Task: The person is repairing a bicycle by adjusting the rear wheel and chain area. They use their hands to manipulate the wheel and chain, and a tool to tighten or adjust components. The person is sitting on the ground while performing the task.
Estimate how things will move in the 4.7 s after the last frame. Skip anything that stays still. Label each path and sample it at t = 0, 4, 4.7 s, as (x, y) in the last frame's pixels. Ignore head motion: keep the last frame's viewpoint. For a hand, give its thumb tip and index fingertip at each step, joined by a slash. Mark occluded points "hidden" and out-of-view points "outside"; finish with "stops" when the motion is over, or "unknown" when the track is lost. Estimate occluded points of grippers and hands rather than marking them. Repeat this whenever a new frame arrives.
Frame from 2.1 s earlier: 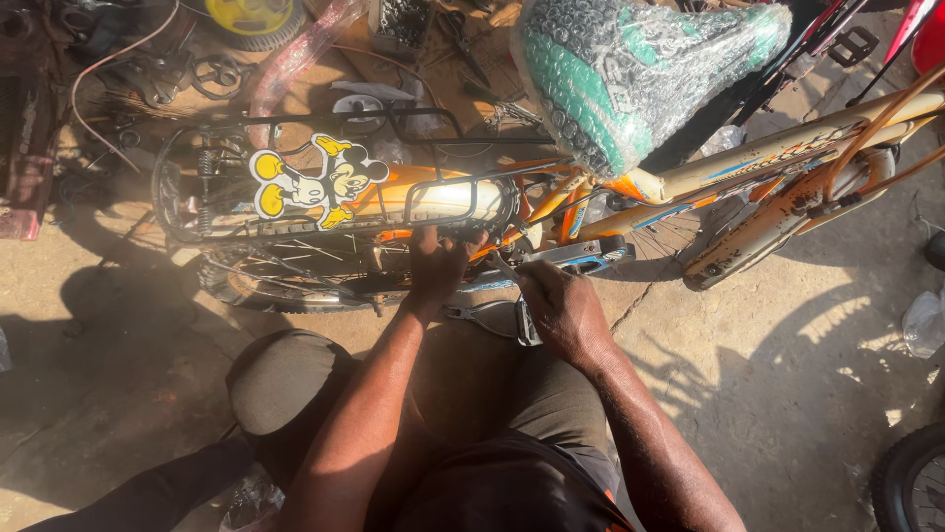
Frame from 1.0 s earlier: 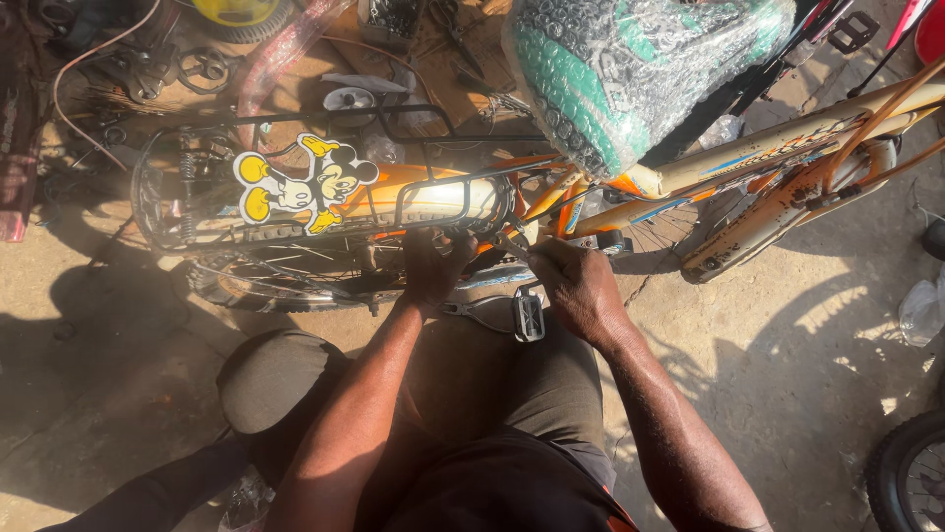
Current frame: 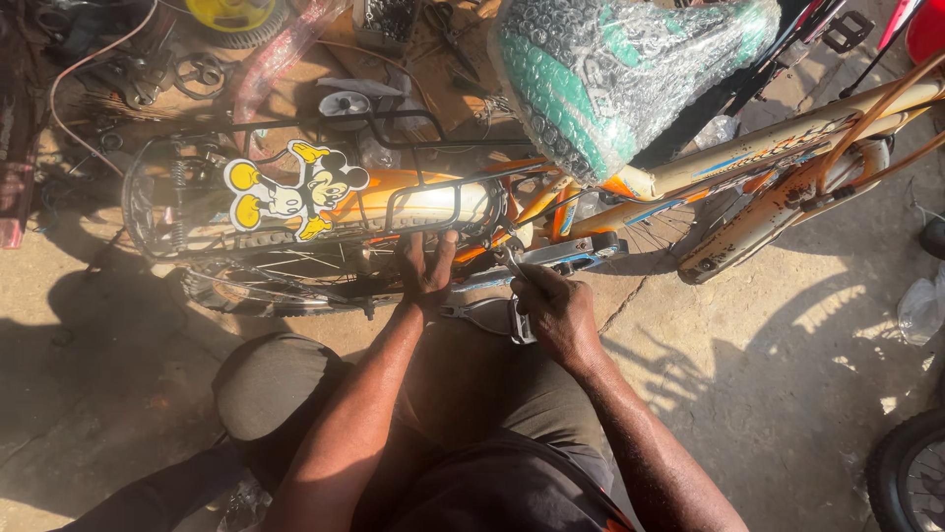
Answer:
cream and orange child's bicycle: (555, 211) (624, 159) (609, 200)
left hand: (456, 239)/(442, 235) (606, 193)/(599, 163) (611, 189)/(605, 188)

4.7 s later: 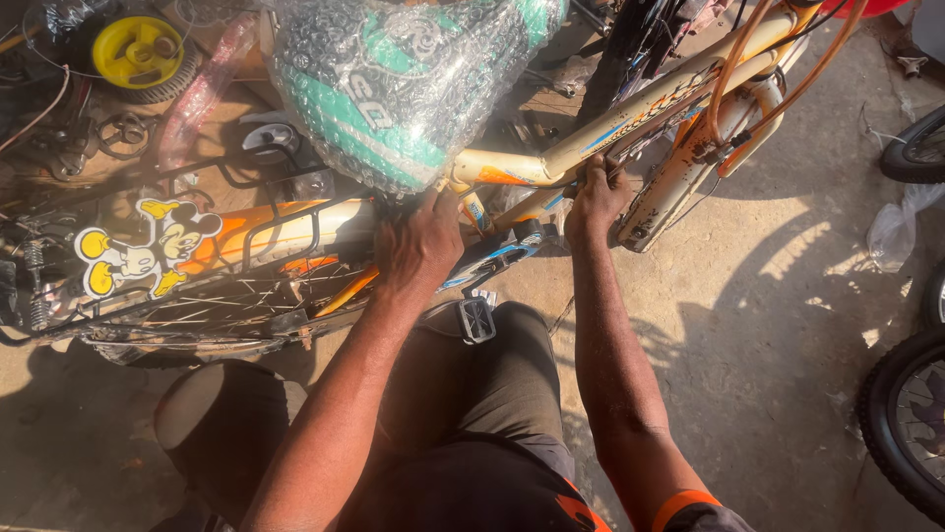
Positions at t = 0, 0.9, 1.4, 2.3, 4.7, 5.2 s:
cream and orange child's bicycle: (475, 211) (494, 197) (487, 191) (474, 193) (436, 196) (399, 198)
small metal wrench: hidden (646, 152) (634, 154) (639, 180) hidden hidden
left hand: (451, 207)/(449, 206) (475, 201)/(465, 194) (462, 191)/(459, 178) (353, 216)/(369, 208) (262, 268)/(246, 261) (309, 258)/(288, 254)
right hand: (594, 150)/(584, 153) (629, 129)/(623, 130) (620, 138)/(612, 138) (639, 153)/(636, 134) unknown

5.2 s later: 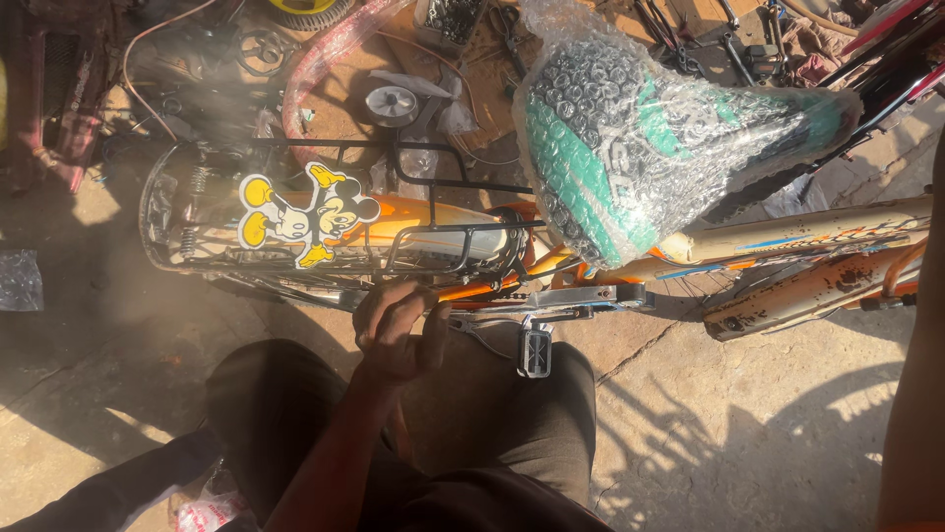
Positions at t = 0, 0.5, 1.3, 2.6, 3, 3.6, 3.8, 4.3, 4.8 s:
cream and orange child's bicycle: (563, 279) (537, 291) (545, 292) (545, 305) (547, 301) (541, 298) stops
small metal wrench: hidden hidden (531, 379) (500, 385) stops
left hand: (446, 303)/(431, 294) (402, 240)/(385, 242) (390, 237)/(376, 251) (374, 252)/(358, 263) (378, 243)/(360, 254) (370, 240)/(357, 244) (370, 239)/(354, 246) stops

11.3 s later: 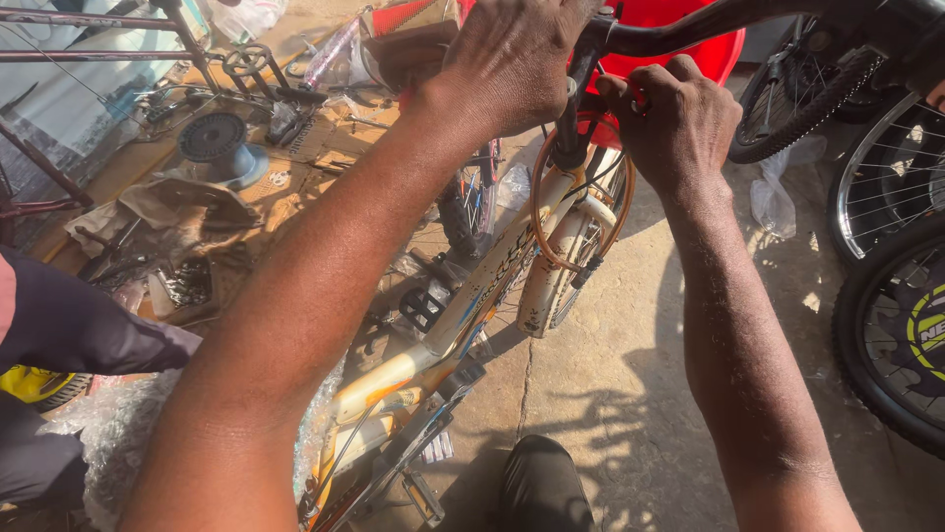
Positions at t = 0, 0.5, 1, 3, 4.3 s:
cream and orange child's bicycle: (406, 387) (412, 382) (404, 387) (400, 400) (387, 414)
small metal wrench: (638, 103) (647, 82) (656, 59) hidden hidden
left hand: (578, 59)/(584, 5) (541, 39)/(564, 7) (556, 57)/(542, 5) (278, 105)/(260, 85) (258, 108)/(246, 89)
right hand: (606, 85)/(635, 85) (587, 69)/(634, 97) (616, 39)/(607, 52) (427, 327)/(415, 311) (413, 353)/(416, 335)

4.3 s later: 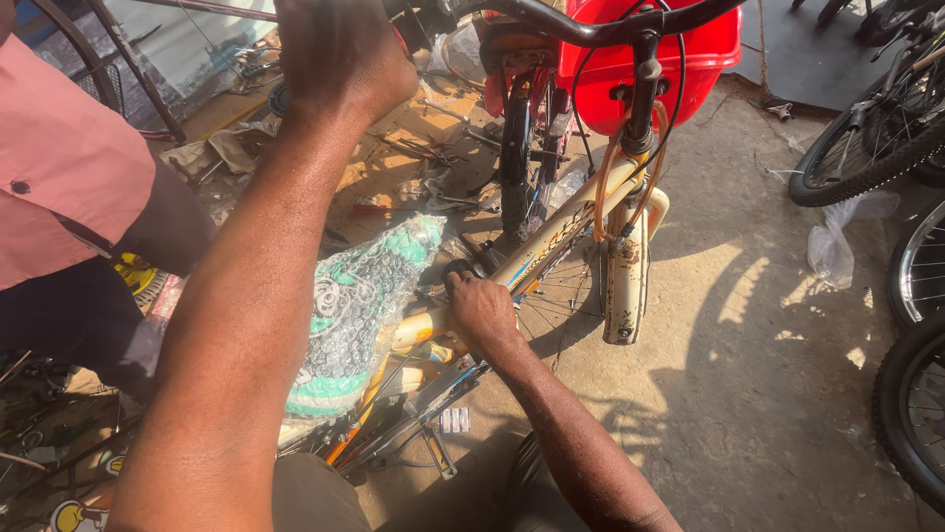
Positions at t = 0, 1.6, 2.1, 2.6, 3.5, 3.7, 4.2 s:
cream and orange child's bicycle: (425, 343) (447, 353) (448, 355) (442, 359) (434, 345) (417, 354) (404, 352)
right hand: (452, 302)/(458, 287) (470, 292)/(467, 285) (477, 294)/(477, 279) (494, 326)/(487, 318) (458, 430)/(474, 428) (434, 464)/(430, 458) (539, 384)/(544, 374)

